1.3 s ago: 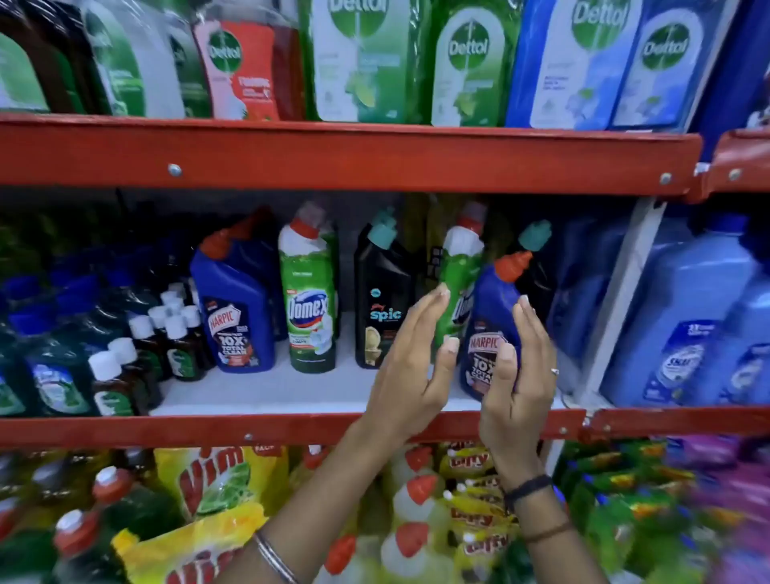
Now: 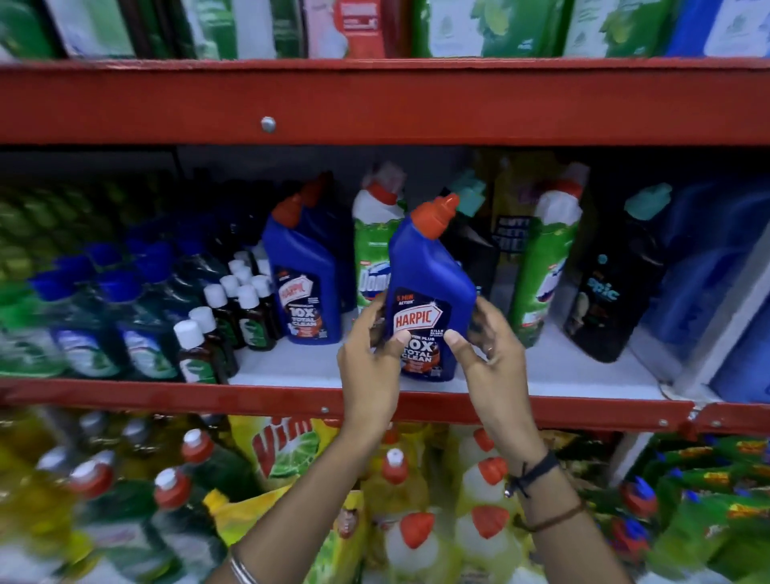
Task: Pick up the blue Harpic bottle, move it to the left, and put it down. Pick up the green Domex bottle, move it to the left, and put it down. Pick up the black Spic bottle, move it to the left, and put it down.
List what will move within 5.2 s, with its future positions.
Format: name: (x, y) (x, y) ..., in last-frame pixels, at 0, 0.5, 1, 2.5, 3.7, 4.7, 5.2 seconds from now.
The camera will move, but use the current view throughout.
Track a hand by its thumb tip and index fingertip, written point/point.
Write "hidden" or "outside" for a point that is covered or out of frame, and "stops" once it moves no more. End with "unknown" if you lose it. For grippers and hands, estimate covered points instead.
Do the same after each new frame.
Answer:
blue Harpic bottle: (426, 295) (302, 300) (286, 300) stops
green Domex bottle: (545, 263) (545, 263) (545, 263) (547, 268) (382, 279) stops
left hand: (404, 333)/(398, 293) (284, 332)/(268, 293) (275, 337)/(247, 290) (544, 311)/(515, 266) (361, 332)/(341, 275) (574, 295)/(571, 265) (587, 306)/(579, 274)
right hand: (447, 332)/(462, 292) (326, 331)/(339, 291) (311, 332)/(323, 302) (541, 308)/(560, 284) (394, 318)/(406, 294) (605, 310)/(657, 283) (617, 311)/(645, 285)

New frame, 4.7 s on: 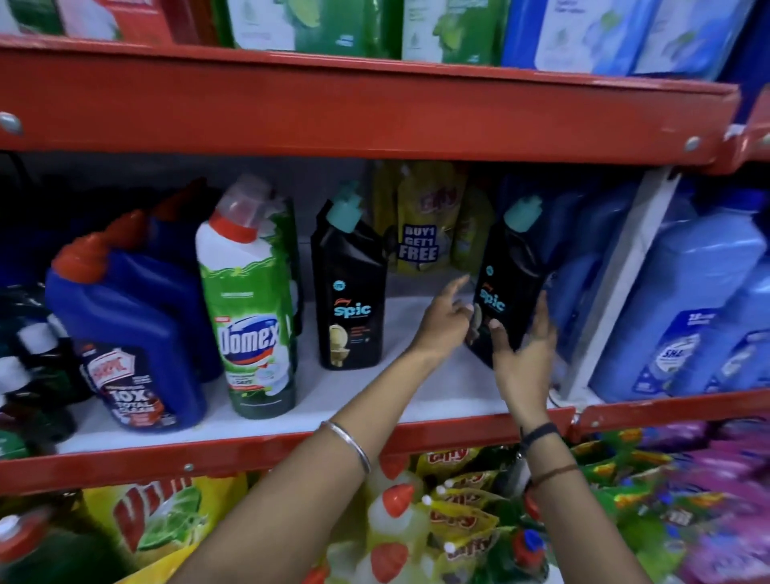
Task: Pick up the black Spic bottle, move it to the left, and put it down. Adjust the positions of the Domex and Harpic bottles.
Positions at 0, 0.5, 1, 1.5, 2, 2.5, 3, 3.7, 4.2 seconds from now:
green Domex bottle: (247, 307) (247, 307) (247, 307) (247, 307) (247, 307) (247, 307) (238, 315) (214, 319) (214, 319)
black Spic bottle: (505, 287) (501, 286) (396, 295) (357, 315) stops
left hand: (467, 307)/(465, 276) (479, 318)/(471, 286) (379, 337)/(349, 290) (341, 356)/(318, 311) (327, 356)/(302, 303) (187, 377)/(200, 319) (154, 372)/(200, 311) outside/(42, 327) outside/(22, 335)
right hand: (495, 322)/(539, 292) (506, 322)/(529, 294) (410, 339)/(429, 304) (376, 349)/(385, 327) (403, 344)/(380, 330) (287, 396)/(288, 344) (262, 374)/(267, 330) (123, 396)/(167, 344) (144, 376)/(159, 340)

